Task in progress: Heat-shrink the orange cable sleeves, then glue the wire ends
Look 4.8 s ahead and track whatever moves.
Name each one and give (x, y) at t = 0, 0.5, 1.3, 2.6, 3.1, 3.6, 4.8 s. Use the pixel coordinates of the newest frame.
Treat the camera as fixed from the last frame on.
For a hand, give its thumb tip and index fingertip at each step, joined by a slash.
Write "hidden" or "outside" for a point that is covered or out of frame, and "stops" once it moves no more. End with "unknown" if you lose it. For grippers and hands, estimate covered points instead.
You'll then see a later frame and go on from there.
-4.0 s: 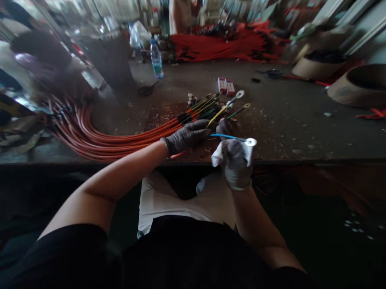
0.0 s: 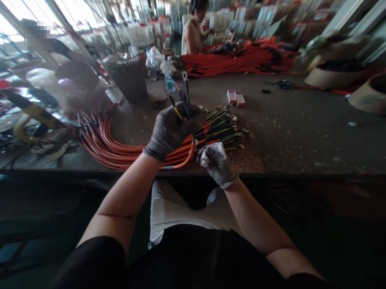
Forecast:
glue tube wrapped in white paper: (213, 150) (215, 146) (225, 163) hidden (286, 160) (277, 155) (251, 158)
orange cable with terminal wires: (178, 166) (178, 169) (187, 171) (184, 170) (208, 165) hidden (184, 170)
left hand: (206, 115)/(198, 112) (201, 112)/(198, 118) (215, 203)/(221, 196) (166, 170)/(170, 166) (208, 167)/(206, 161) (212, 158)/(211, 151) unknown
right hand: (208, 146)/(204, 157) (203, 145)/(201, 141) (215, 166)/(211, 165) unknown

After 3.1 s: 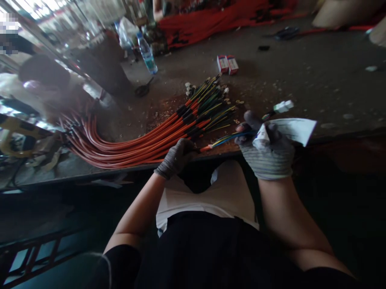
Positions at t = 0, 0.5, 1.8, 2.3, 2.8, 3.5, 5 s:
glue tube wrapped in white paper: (283, 130) (275, 125) (244, 134) hidden hidden (174, 142) (205, 160)
orange cable with terminal wires: (196, 151) hidden (176, 159) stops
orange cable with terminal wires: hidden hidden hidden (171, 151) (150, 156) (145, 165) (169, 163)
left hand: (200, 152)/(198, 146) (206, 140)/(204, 133) unknown
right hand: (268, 119)/(245, 121) (277, 118)/(261, 125) (232, 122)/(224, 131) unknown

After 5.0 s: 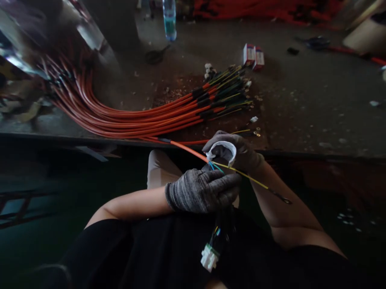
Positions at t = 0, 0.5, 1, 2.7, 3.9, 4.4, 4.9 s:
glue tube wrapped in white paper: (222, 149) (224, 146) (298, 123) (266, 114) hidden (304, 114) (242, 139)
orange cable with terminal wires: (176, 144) (179, 143) (185, 135) (193, 140) (193, 140) (193, 140) hidden
orange cable with terminal wires: hidden hidden hidden (175, 133) (179, 140) (189, 117) (161, 141)
left hand: (229, 196)/(237, 191) (226, 190)/(235, 185) (167, 137)/(168, 131) (212, 124)/(208, 119) (239, 110)/(240, 99) (253, 48)/(263, 25) (169, 111)/(203, 97)
right hand: (210, 160)/(207, 152) (214, 156)/(211, 147) (270, 114)/(256, 110) (257, 110)/(242, 119) unknown

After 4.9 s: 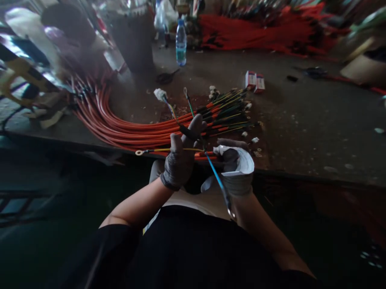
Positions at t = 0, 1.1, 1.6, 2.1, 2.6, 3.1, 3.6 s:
glue tube wrapped in white paper: (239, 158) hidden (199, 152) (223, 158) (225, 167) (267, 157) (317, 145)
orange cable with terminal wires: (163, 155) (165, 173) (160, 169) (172, 169) (176, 166) (178, 165) (190, 155)
left hand: (172, 129)/(203, 118) (207, 105)/(200, 104) (187, 93)/(186, 96) (195, 178)/(198, 160) (224, 235)/(233, 233) (238, 201)/(249, 195) (170, 158)/(170, 154)

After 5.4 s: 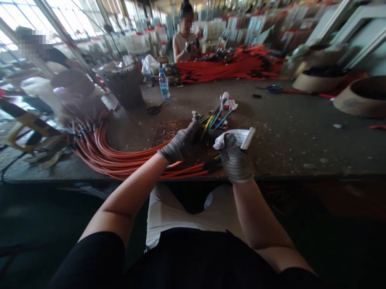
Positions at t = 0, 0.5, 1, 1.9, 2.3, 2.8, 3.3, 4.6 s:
glue tube wrapped in white paper: (235, 138) (232, 143) (209, 168) (201, 152) (189, 141) (173, 151) (206, 165) (271, 146)
orange cable with terminal wires: (173, 166) (168, 171) (150, 180) (167, 161) (142, 175) (145, 179) hidden (170, 172)
left hand: (208, 143)/(205, 132) (202, 148)/(199, 136) (158, 166)/(177, 143) (189, 158)/(172, 131) (163, 122)/(154, 112) (143, 102)/(156, 116) unknown
right hand: (229, 132)/(220, 137) (224, 136)/(214, 141) (193, 162)/(190, 161) (188, 155)/(191, 155) (179, 137)/(179, 134) (165, 142)/(166, 141) (189, 170)/(193, 172) (250, 141)/(236, 134)

